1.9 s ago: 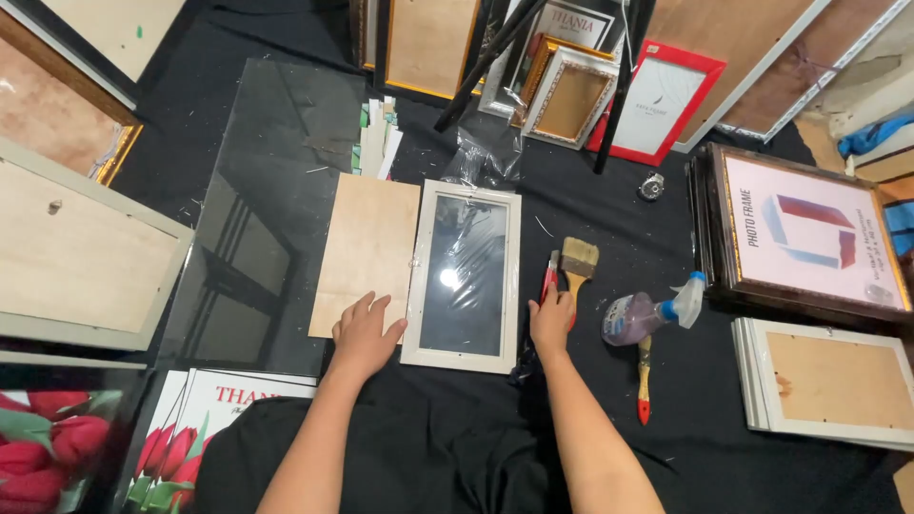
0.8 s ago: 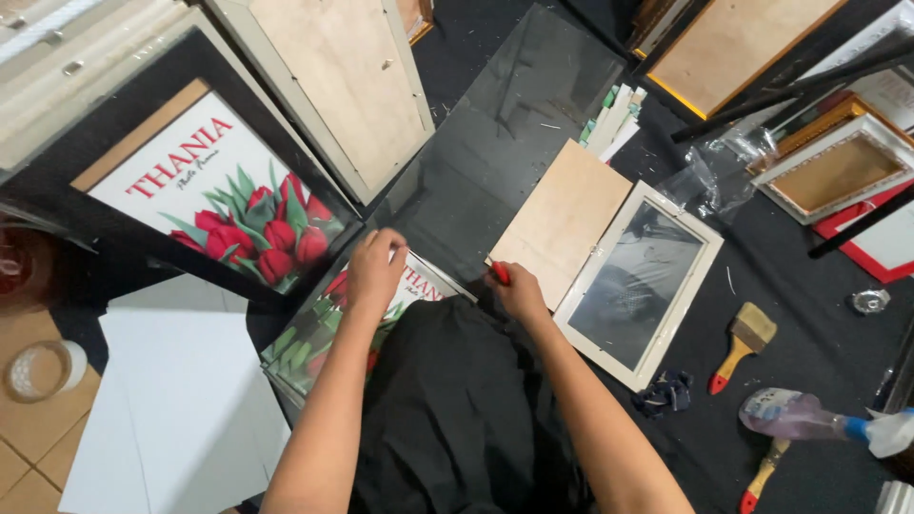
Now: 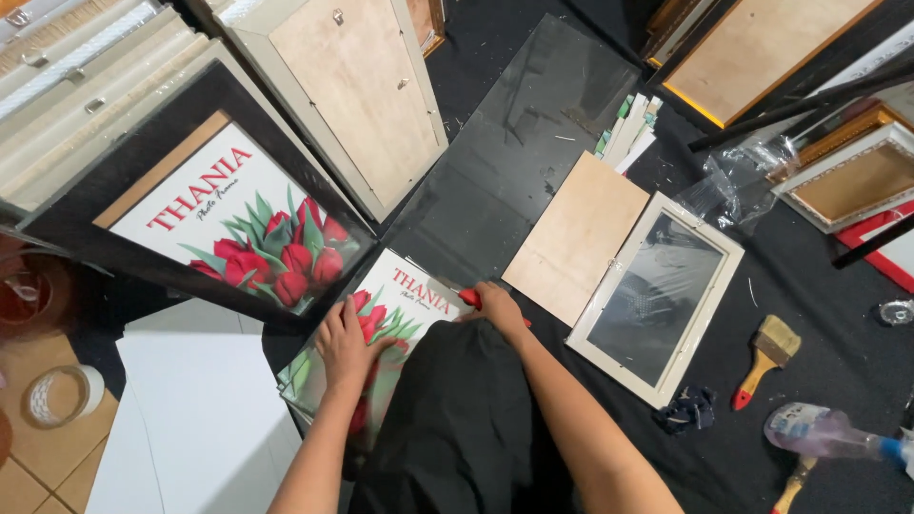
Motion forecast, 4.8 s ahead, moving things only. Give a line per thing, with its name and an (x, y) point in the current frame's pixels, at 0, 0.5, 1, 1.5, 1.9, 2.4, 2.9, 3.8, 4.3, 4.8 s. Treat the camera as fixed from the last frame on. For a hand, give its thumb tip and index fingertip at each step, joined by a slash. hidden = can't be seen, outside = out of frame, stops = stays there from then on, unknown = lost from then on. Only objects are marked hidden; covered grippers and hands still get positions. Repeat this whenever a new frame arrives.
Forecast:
red utility knife: (471, 297) (470, 304) (478, 263) (506, 261) (584, 280) (614, 341) (672, 375) (623, 323) (588, 299) (578, 235)
plywood backing board: (577, 237) (577, 237) (577, 237) (577, 237) (577, 237) (577, 237) (576, 222) (573, 116) (546, 164) (577, 50)
red tulip print sheet: (383, 340) (383, 336) (391, 300) (398, 300) (500, 164) (568, 257) (627, 277) (585, 222) (578, 208) (451, 89)
pile of paper strips: (628, 134) (628, 134) (628, 134) (628, 134) (628, 134) (628, 134) (628, 134) (628, 134) (628, 134) (589, 177)
left hand: (397, 338)/(349, 298) (399, 335)/(352, 287) (388, 292)/(349, 257) (363, 263)/(352, 253) (456, 171)/(443, 164) (500, 246)/(497, 242) (540, 273)/(508, 244) (481, 199)/(470, 179) (461, 201)/(464, 204) (476, 155)/(473, 162)
right hand: (457, 324)/(474, 299) (455, 325)/(460, 308) (468, 271)/(475, 255) (494, 254)/(500, 239) (560, 273)/(569, 248) (603, 327)/(609, 321) (655, 356)/(662, 351) (614, 306)/(622, 301) (570, 282)/(577, 276) (575, 249)/(577, 231)

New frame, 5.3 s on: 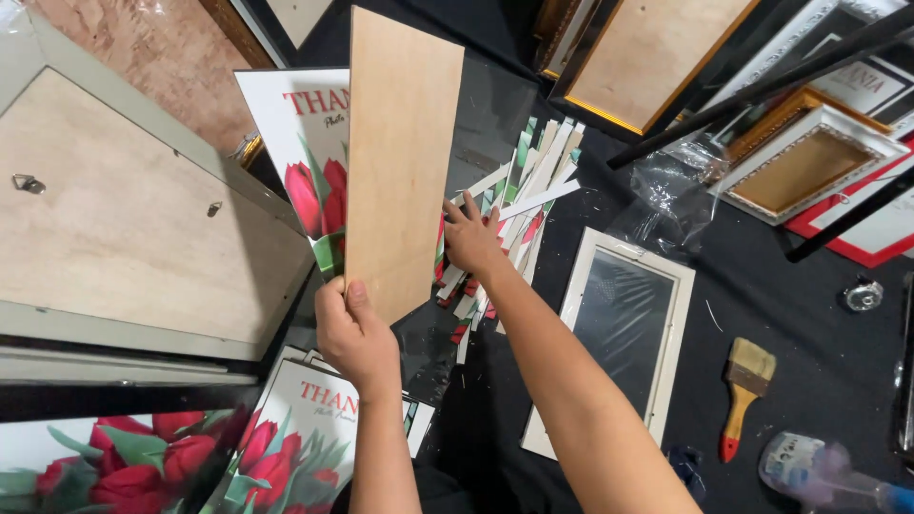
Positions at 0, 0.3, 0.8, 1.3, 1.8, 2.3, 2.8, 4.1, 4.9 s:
red utility knife: (486, 279) (474, 260) (500, 230) (507, 260) (601, 310) (620, 406) outside outside outside
plywood backing board: (398, 164) (391, 136) (361, 145) (352, 167) (490, 403) hidden hidden hidden hidden
red tulip print sheet: (314, 171) (296, 189) (303, 182) (315, 187) (551, 323) (448, 278) (491, 445) outside (819, 426)
left hand: (348, 281)/(352, 285) (345, 279)/(350, 282) (346, 278)/(350, 283) (353, 277)/(357, 282) (401, 286)/(414, 290) (442, 343)/(442, 314) (519, 511)/(518, 443) outside (628, 406)/(626, 349)
right hand: (456, 250)/(432, 219) (478, 274)/(473, 256) (512, 243)/(510, 214) (482, 269)/(534, 241) (587, 291)/(558, 269) (568, 397)/(600, 350) outside/(681, 510) outside (755, 485)/(782, 452)

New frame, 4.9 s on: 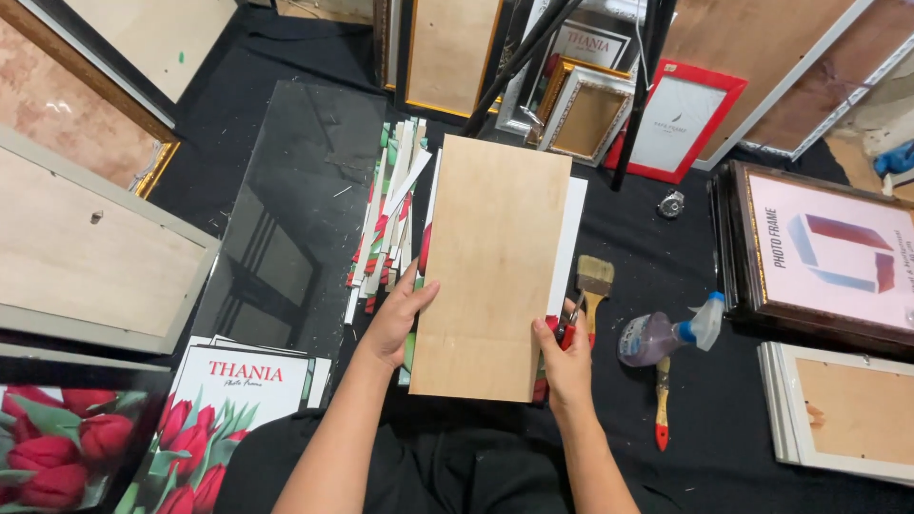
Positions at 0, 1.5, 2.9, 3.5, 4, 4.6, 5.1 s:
red utility knife: (568, 334) (557, 321) (565, 315) (563, 315) (561, 314) (533, 326) (356, 284)
plywood backing board: (491, 268) (478, 274) (476, 273) (476, 272) (476, 271) (456, 278) (284, 273)
red tulip print sheet: (564, 264) (532, 256) (542, 260) (536, 257) (534, 258) (476, 290) (133, 289)
left hand: (434, 284)/(433, 249) (421, 283)/(418, 248) (421, 282)/(419, 245) (423, 279)/(420, 244) (422, 280)/(418, 244) (409, 280)/(405, 245) (244, 290)/(228, 272)
right hand: (536, 319)/(558, 295) (514, 317)/(536, 292) (527, 314)/(537, 297) (525, 311)/(535, 294) (525, 312)/(535, 294) (496, 323)/(518, 297) (330, 292)/(345, 269)

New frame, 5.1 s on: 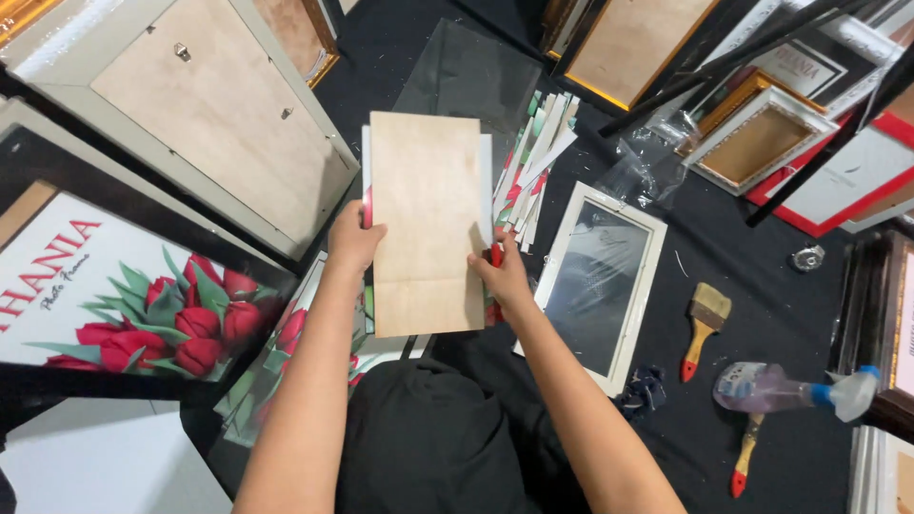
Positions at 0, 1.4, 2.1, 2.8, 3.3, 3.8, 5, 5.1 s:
red utility knife: (496, 256) (454, 233) (468, 168) (450, 172) (449, 195) (450, 228) (448, 168) (448, 178)
plywood backing board: (427, 224) (405, 218) (409, 212) (405, 215) stops
red tulip print sheet: (367, 214) (458, 156) stops
left hand: (384, 229)/(370, 207) (405, 263)/(420, 205) (408, 252)/(422, 197) (408, 259)/(422, 195) (414, 257)/(422, 197) (409, 251)/(422, 196) (406, 261)/(420, 195) (404, 261)/(420, 197)
right hand: (471, 257)/(486, 237) (441, 238)/(463, 227) (461, 171)/(465, 181) (450, 182)/(454, 185) (449, 206)/(451, 210) (449, 247)/(451, 247) (445, 178)/(451, 186) (447, 189)/(452, 195)

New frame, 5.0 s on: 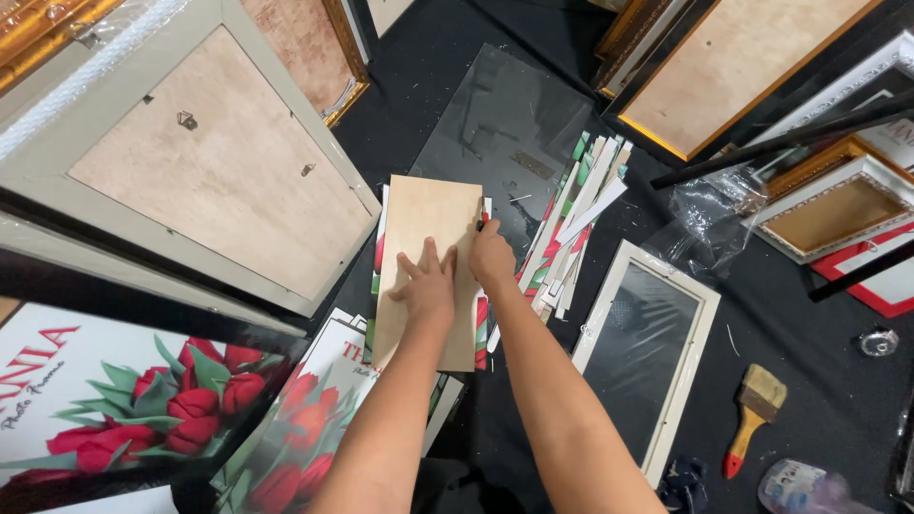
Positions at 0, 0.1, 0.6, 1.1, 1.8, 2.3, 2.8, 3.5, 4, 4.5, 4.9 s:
red utility knife: (483, 221) (482, 230) (481, 267) (483, 314) (488, 216) (480, 243) (480, 287) (490, 317) (487, 222) (482, 252) (481, 296)
right hand: (479, 233)/(484, 239) (479, 243)/(484, 248) (480, 287)/(481, 288) (474, 341)/(477, 343) (482, 229)/(490, 238) (477, 258)/(483, 263) (474, 302)/(478, 307) (483, 335)/(492, 338) (481, 232)/(487, 241) (477, 268)/(481, 273) (480, 317)/(478, 319)

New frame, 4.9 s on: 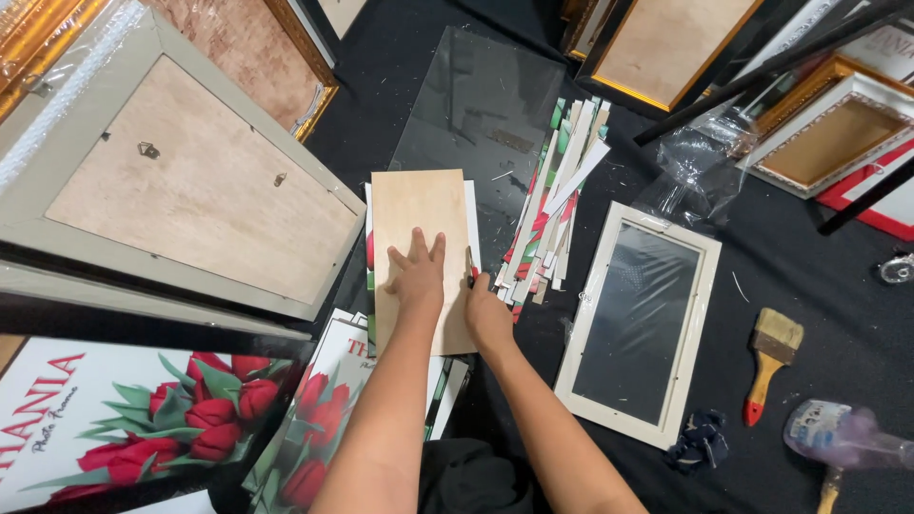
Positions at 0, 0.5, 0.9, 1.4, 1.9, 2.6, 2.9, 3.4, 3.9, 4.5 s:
red utility knife: (471, 274) (485, 277) (468, 196) (469, 240) (480, 296) (493, 222) (495, 205) (465, 207) (472, 199) (473, 268)
right hand: (472, 294)/(472, 297) (480, 294)/(489, 299) (465, 206)/(473, 214) (465, 255)/(471, 260) (477, 317)/(487, 322) (470, 243)/(493, 239) (485, 221)/(494, 224) (468, 225)/(470, 227) (470, 212)/(477, 218) (471, 283)/(476, 292)

